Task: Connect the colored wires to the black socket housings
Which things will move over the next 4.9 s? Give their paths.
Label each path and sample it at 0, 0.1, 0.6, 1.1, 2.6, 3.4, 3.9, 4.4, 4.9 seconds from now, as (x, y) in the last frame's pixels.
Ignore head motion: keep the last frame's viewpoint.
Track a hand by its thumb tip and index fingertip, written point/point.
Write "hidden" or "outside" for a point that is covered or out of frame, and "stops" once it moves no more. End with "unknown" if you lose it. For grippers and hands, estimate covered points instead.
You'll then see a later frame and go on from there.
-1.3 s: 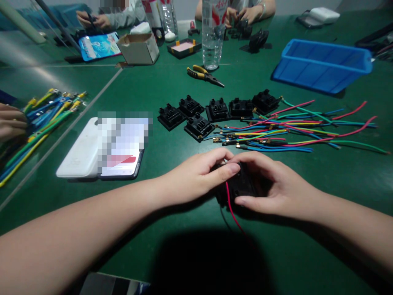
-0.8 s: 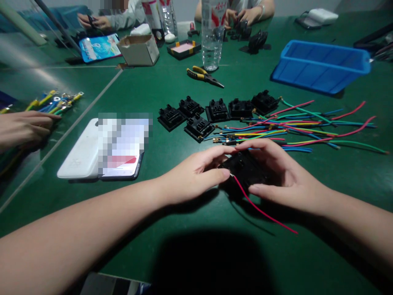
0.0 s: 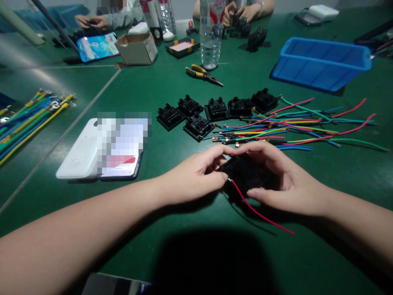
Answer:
black socket housing: (244, 175) (245, 174) (238, 169) (238, 180) (236, 178) (230, 180) (223, 168) (222, 166) (226, 167)
red wire: (257, 212) (261, 215) (258, 205) (247, 191) (262, 185) (257, 190) (244, 176) (242, 172) (252, 175)
yellow-green wire: hidden hidden hidden hidden hidden hidden (263, 147) (257, 151) (255, 150)
left hand: (229, 179)/(242, 160) (232, 179)/(241, 160) (232, 178)/(237, 152) (239, 195)/(230, 173) (237, 195)/(232, 168) (225, 183)/(229, 171) (218, 169)/(226, 158) (224, 168)/(226, 156) (224, 172)/(233, 171)
right hand: (243, 191)/(235, 155) (244, 191)/(235, 155) (242, 183)/(236, 143) (248, 178)/(238, 169) (258, 143)/(255, 142) (259, 151)/(246, 138) (259, 152)/(240, 141) (250, 154)/(247, 155) (251, 150)/(247, 151)

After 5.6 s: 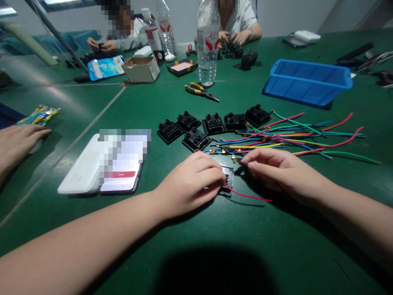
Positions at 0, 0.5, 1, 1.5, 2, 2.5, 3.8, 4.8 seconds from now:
red wire: (246, 196) (241, 197) (237, 197) (237, 197) (236, 196) (232, 193) (231, 188) (231, 189)
yellow-green wire: (249, 164) (249, 163) (250, 167) (247, 169) (247, 169) (247, 171) (243, 180) (243, 182)
left hand: (222, 185)/(225, 186) (225, 187)/(220, 186) (224, 187)/(224, 173) (224, 187)/(227, 172) (221, 185)/(226, 175) (224, 186)/(223, 176) stops
right hand: (245, 165)/(243, 165) (244, 165)/(242, 165) (243, 169)/(251, 173) (241, 171)/(252, 173) (241, 172)/(251, 174) (254, 176)/(259, 184) (250, 188)/(250, 193) (250, 189)/(247, 192)

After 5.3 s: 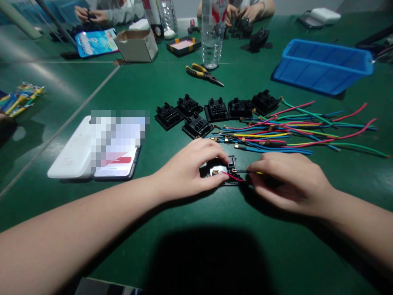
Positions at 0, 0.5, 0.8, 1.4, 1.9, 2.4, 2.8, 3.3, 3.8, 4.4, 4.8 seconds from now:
red wire: (232, 176) (233, 176) (233, 177) (233, 177) (233, 176) (235, 176) (237, 178) stops
left hand: (227, 176)/(228, 166) (228, 179)/(230, 166) (225, 176)/(229, 166) (226, 177)/(230, 167) (226, 175)/(229, 167) (228, 176)/(231, 167) (223, 176)/(233, 175) stops

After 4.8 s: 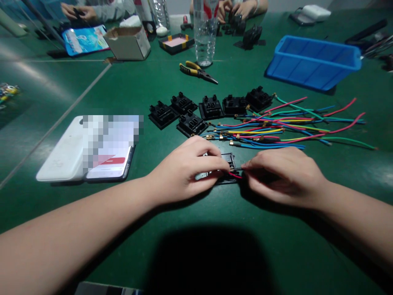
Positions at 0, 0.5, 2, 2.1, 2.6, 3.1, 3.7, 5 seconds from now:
right hand: (248, 174)/(247, 176) (247, 175)/(246, 176) (247, 174)/(246, 177) (247, 174)/(246, 177) (247, 175)/(246, 176) (247, 175)/(246, 176) (245, 177)/(242, 179) (245, 180)/(240, 182)

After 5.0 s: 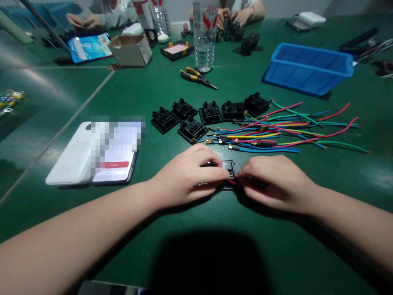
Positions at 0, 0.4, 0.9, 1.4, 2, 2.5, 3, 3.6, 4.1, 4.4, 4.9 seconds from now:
black socket housing: (226, 172) (226, 169) (226, 171) (226, 168) (227, 170) (226, 170) (222, 164) stops
yellow-green wire: (236, 177) hidden hidden hidden hidden hidden (300, 154) (261, 166) (237, 173) (302, 160) (301, 155)
left hand: (221, 182)/(228, 180) (220, 183)/(228, 180) (221, 184)/(228, 181) (219, 183)/(230, 180) (225, 184)/(233, 178) (222, 182)/(232, 178) (218, 177)/(231, 172) stops
right hand: (243, 183)/(238, 185) (243, 186)/(233, 184) (243, 186)/(232, 184) (242, 180)/(234, 181) (243, 180)/(239, 182) (243, 180)/(239, 183) (247, 176)/(235, 172) (242, 177)/(235, 172) (241, 176)/(235, 173) (242, 176)/(235, 174) (244, 175)/(234, 174)

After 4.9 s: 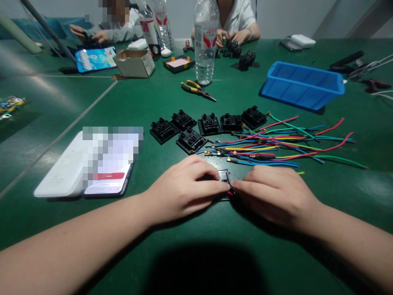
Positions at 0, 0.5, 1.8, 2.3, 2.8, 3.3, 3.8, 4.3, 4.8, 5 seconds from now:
red wire: (230, 193) (230, 192) (230, 193) (242, 199) stops
yellow-green wire: (300, 173) hidden (233, 188) (250, 191) stops
left hand: (217, 193)/(229, 188) (218, 194)/(229, 189) (219, 190)/(225, 187) (215, 190)/(227, 188) (211, 189)/(227, 187) (210, 188)/(225, 188) (210, 186)/(226, 187) stops
right hand: (243, 191)/(232, 189) (241, 192)/(233, 190) (242, 194)/(233, 193) (261, 158)/(256, 146) (256, 159)/(261, 157) (252, 157)/(247, 156) (255, 160)/(247, 151) (254, 161)/(244, 156) (255, 160)/(249, 163) (256, 159)/(250, 162)

